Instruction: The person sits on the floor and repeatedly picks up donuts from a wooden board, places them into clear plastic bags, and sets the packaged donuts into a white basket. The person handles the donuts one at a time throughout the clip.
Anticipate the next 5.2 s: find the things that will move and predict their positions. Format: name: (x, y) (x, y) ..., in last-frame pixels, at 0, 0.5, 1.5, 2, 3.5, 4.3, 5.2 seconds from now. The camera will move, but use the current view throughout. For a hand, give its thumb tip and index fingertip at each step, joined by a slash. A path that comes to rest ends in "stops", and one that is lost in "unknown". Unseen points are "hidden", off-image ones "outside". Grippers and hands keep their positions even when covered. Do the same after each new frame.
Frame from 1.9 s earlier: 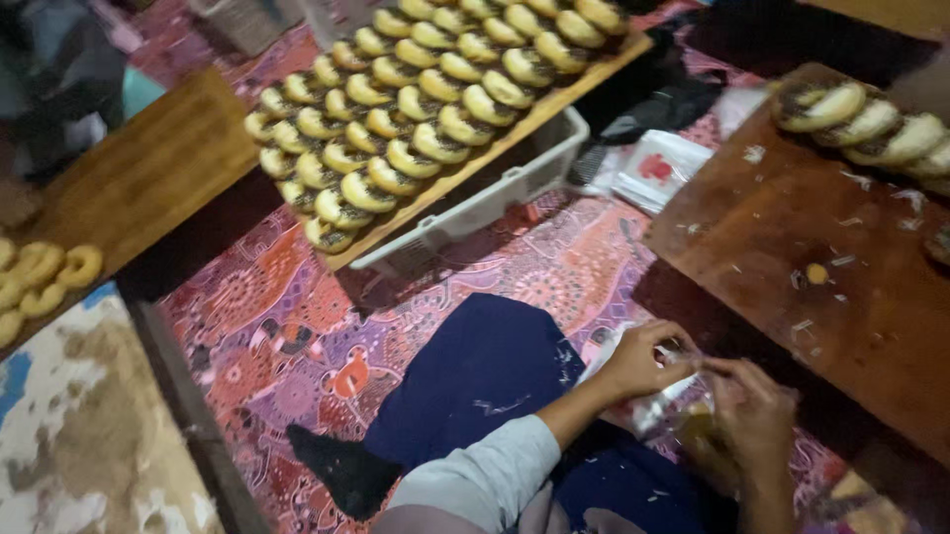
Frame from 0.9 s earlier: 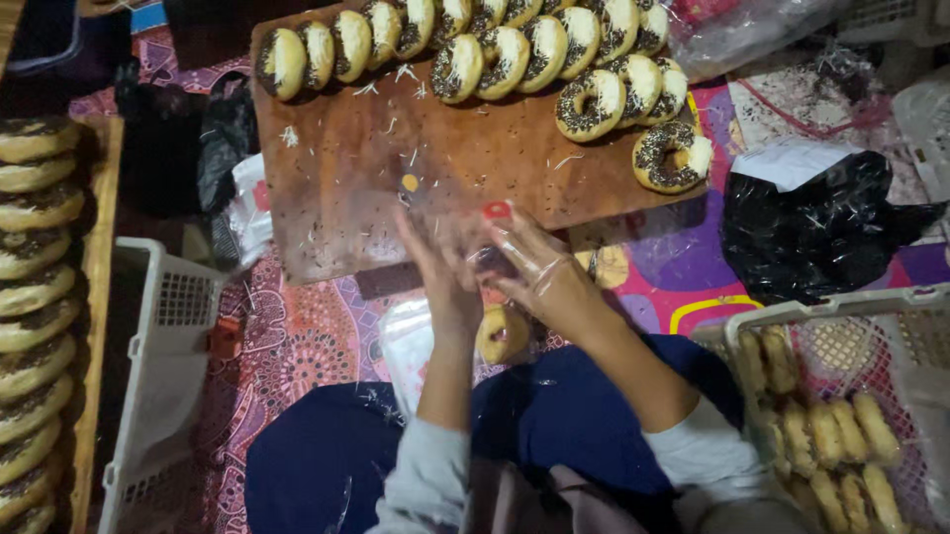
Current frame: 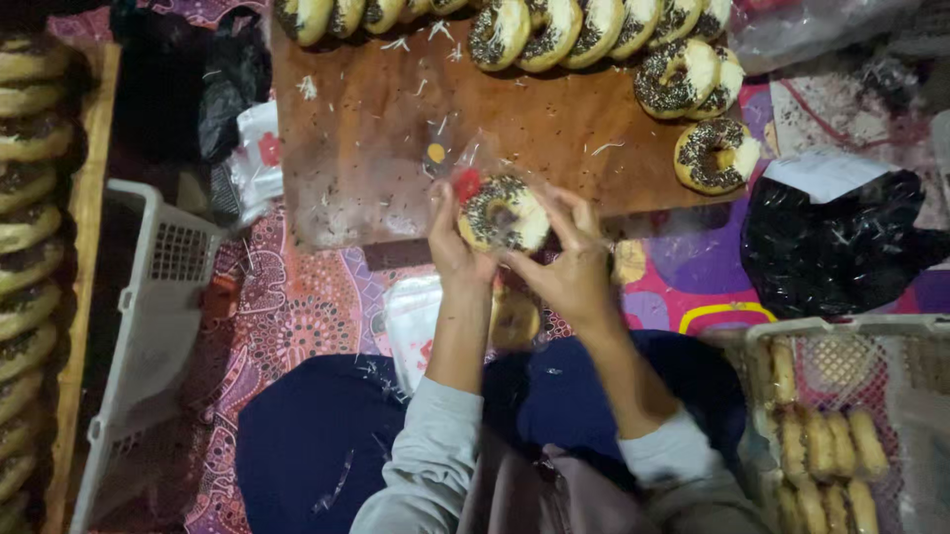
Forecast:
donut in clear wrapper: (512, 317) (512, 317) (512, 317) (512, 317) (512, 317) (540, 337) outside
chocolate sprinkle and cheese donut: (503, 217) (421, 310) outside outside outside (540, 329) outside
clear plastic bag with red logo: (494, 200) (417, 316) outside outside outside (539, 329) outside
left hand: (440, 186)/(449, 177) (467, 350)/(450, 351) outside/(328, 529) outside outside (491, 332)/(485, 335) (448, 322)/(439, 314)
right hand: (508, 259)/(538, 195) (468, 327)/(443, 284) outside outside (376, 521)/(406, 527) (547, 318)/(589, 291) (848, 446)/(879, 394)

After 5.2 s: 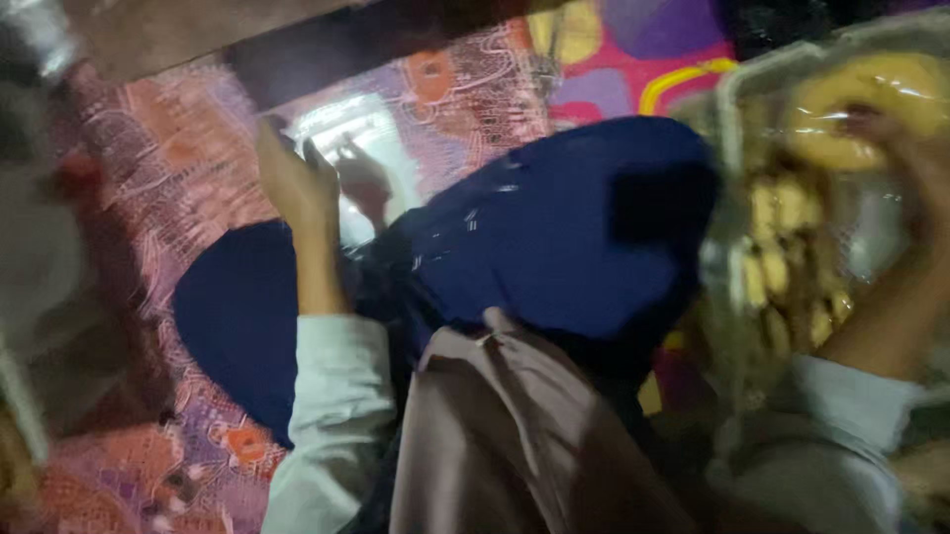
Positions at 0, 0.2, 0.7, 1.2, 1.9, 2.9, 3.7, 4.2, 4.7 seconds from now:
donut in clear wrapper: (868, 126) (787, 122) hidden hidden hidden hidden hidden hidden hidden
chocolate sprinkle and cheese donut: (868, 104) (795, 115) hidden hidden hidden hidden hidden hidden hidden
clear plastic bag with red logo: (865, 107) (792, 115) hidden hidden hidden hidden hidden hidden hidden
chocolate sprinkle and cheese donut: hidden hidden hidden outside outside (338, 80) (234, 509) (234, 447) (155, 437)
clear plastic bag with red logo: hidden (331, 238) (371, 217) (365, 157) outside (355, 69) (255, 482) (240, 424) (167, 424)
left hand: (317, 144)/(303, 137) (310, 190)/(294, 175) (377, 207)/(360, 189) (364, 134)/(354, 114) outside (444, 181)/(429, 149) (246, 412)/(246, 399) (227, 451)/(203, 436) (212, 450)/(232, 443)
right hand: (761, 152)/(793, 91) (780, 145)/(827, 104) (399, 179)/(409, 118) (404, 135)/(378, 98) outside (377, 142)/(381, 26) (238, 453)/(197, 455) (315, 386)/(287, 351) (245, 356)/(280, 351)

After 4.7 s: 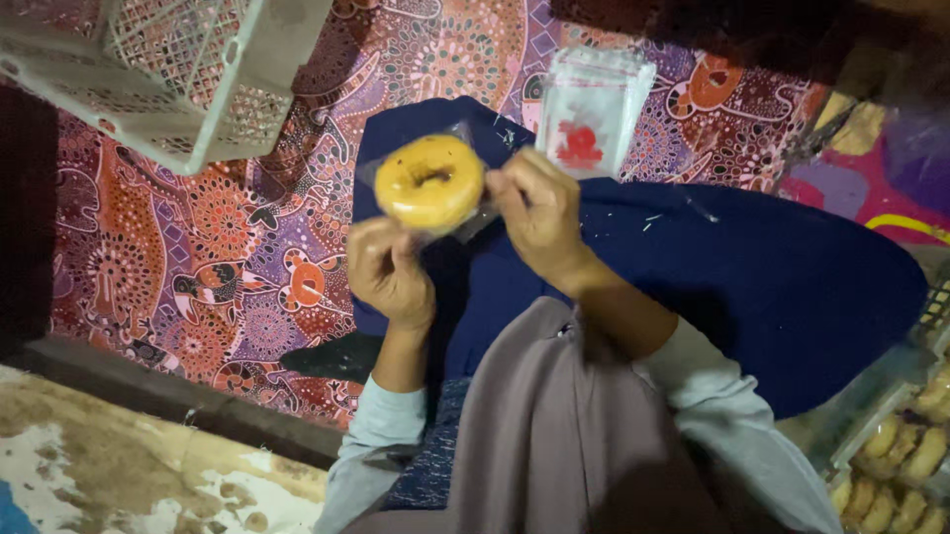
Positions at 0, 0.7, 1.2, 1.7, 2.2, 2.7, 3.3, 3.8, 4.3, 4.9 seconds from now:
chocolate sprinkle and cheese donut: (429, 181) (684, 126) (681, 143) stops
clear plastic bag with red logo: (430, 181) (684, 126) (681, 143) stops
clear plastic bag with red logo: hidden (604, 115) (598, 109) (665, 96) (741, 93) (779, 102) (803, 79) outside outside outside
left hand: (405, 233)/(411, 241) (585, 92)/(579, 77) (601, 87)/(583, 48) (656, 56)/(654, 56) (742, 65)/(736, 47) (773, 71)/(769, 51) (778, 51)/(785, 42) outside outside outside
right hand: (497, 181)/(513, 201) (700, 106)/(718, 95) (620, 75)/(617, 76) (721, 48)/(718, 37) (802, 55)/(791, 64) (838, 51)/(834, 88) (871, 60)/(861, 49) (850, 60)/outside outside outside

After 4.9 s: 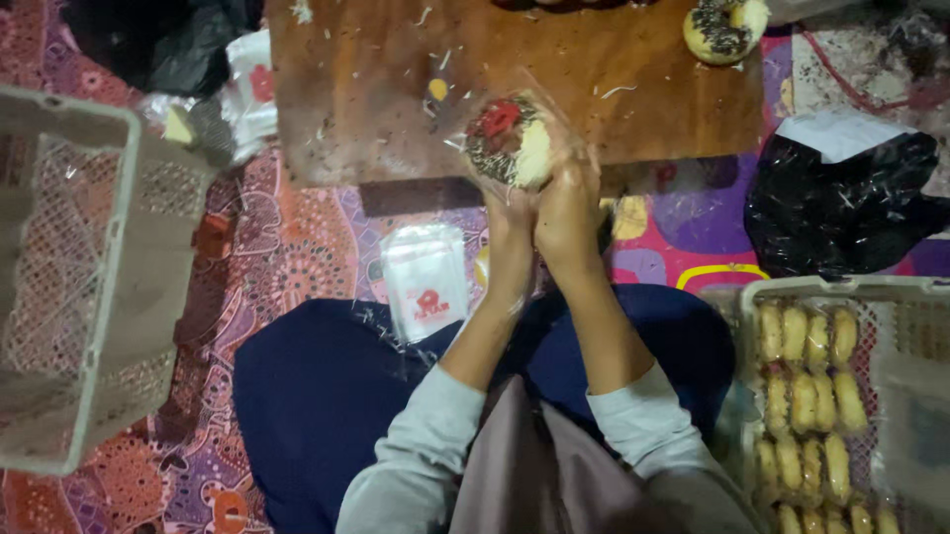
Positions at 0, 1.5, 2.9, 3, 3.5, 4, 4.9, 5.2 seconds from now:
chocolate sprinkle and cheese donut: (509, 142) (295, 498) (316, 469) (326, 458) (316, 419) (512, 262) stops
clear plastic bag with red logo: (515, 136) (294, 480) (310, 459) (321, 451) (318, 416) (512, 262) stops
clear plastic bag with red logo: hidden hidden hidden hidden hidden (441, 274) (410, 323) (434, 307)
left hand: (519, 189)/(477, 152) (277, 471)/(273, 450) (221, 497)/(261, 441) (242, 472)/(288, 435) (300, 450)/(310, 461) (438, 287)/(423, 266) (385, 296)/(382, 290) (409, 261)/(404, 262)
right hand: (525, 161)/(533, 107) (317, 477)/(292, 471) (346, 439)/(326, 419) (345, 412)/(330, 406) (392, 368)/(390, 355) (531, 235)/(542, 211) (409, 299)/(393, 268) (442, 267)/(430, 259)

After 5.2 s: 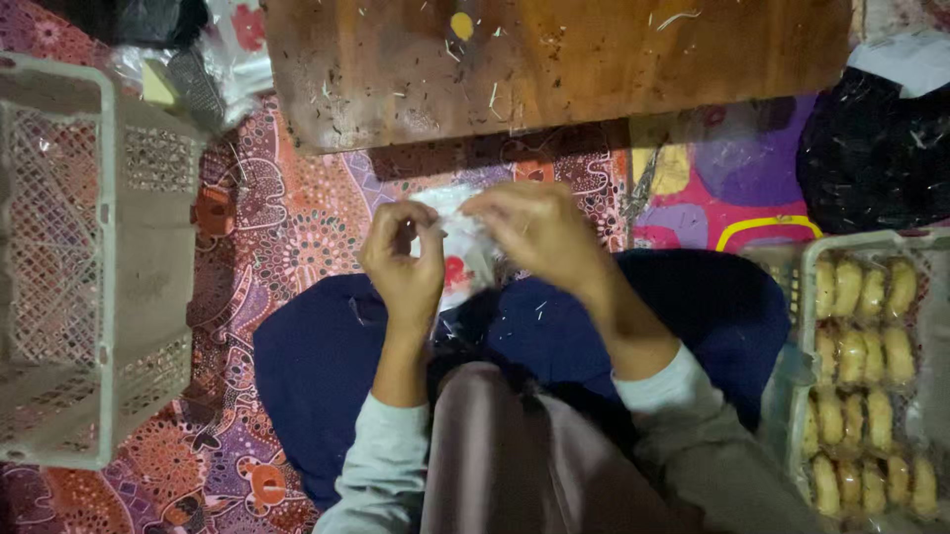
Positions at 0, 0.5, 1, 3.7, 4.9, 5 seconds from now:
chocolate sprinkle and cheese donut: hidden hidden outside (311, 366) (307, 416) (307, 424)
clear plastic bag with red logo: (460, 264) (467, 107) (367, 34) (315, 357) (308, 401) (304, 414)
left hand: (429, 213)/(424, 215) (413, 133)/(389, 84) (303, 22)/outside (259, 390)/(287, 372) (282, 403)/(299, 384) (286, 400)/(300, 381)
right hand: (471, 218)/(457, 210) (478, 167)/(458, 117) outside unknown

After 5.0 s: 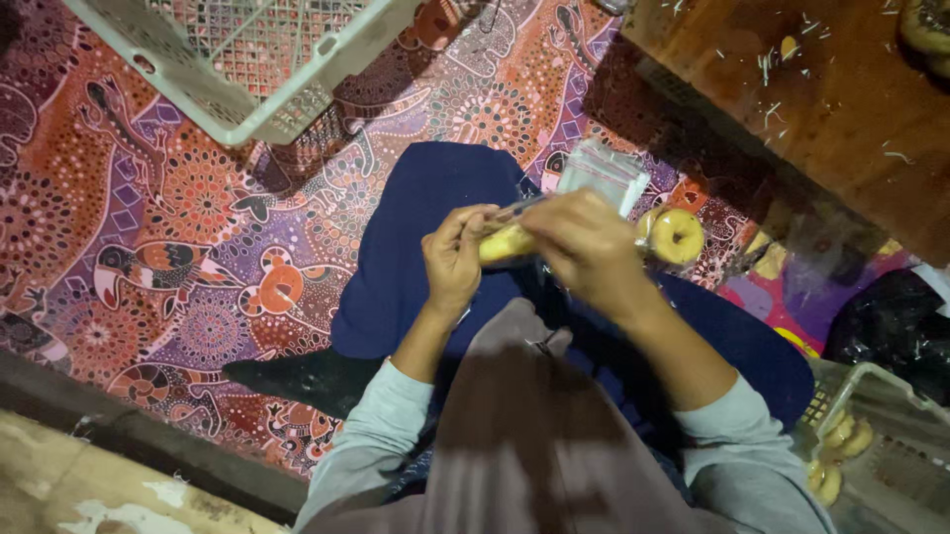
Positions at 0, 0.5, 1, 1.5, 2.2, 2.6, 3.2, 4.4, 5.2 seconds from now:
chocolate sprinkle and cheese donut: (667, 239) (667, 239) (667, 239) (667, 239) (663, 243) (639, 212) (865, 408) hidden hidden
clear plastic bag with red logo: (667, 239) (667, 239) (667, 239) (667, 239) (663, 243) (639, 212) (865, 408) hidden hidden
chocolate sprinkle and cheese donut: (675, 236) (675, 236) (675, 236) (675, 236) (665, 238) (642, 214) (871, 403) hidden hidden
clear plastic bag with red logo: (675, 236) (675, 236) (675, 236) (675, 236) (665, 238) (642, 214) (871, 403) hidden hidden
chocolate sprinkle and cheese donut: (505, 243) (526, 245) (513, 255) (496, 227) (673, 235) (651, 218) (897, 404) hidden hidden
clear plastic bag with red logo: (511, 233) (530, 234) (514, 247) (500, 225) (673, 235) (651, 218) (897, 404) hidden hidden
clear plastic bag with red logo: hidden hidden hidden hidden (604, 189) (604, 189) (604, 189) (688, 219) (827, 259)
left hand: (478, 214)/(492, 209) (496, 226)/(505, 219) (451, 212)/(477, 192) (465, 238)/(459, 255) (637, 217)/(624, 219) (666, 212)/(659, 207) (736, 289)/(736, 261) (701, 228)/(700, 219) (820, 232)/(822, 230)
right hand: (538, 228)/(530, 210) (570, 180)/(574, 154) (532, 253)/(514, 220) (540, 218)/(546, 238) (683, 236)/(681, 233) (657, 209)/(663, 191) (858, 422)/(890, 395) outside (839, 265)/(834, 259)

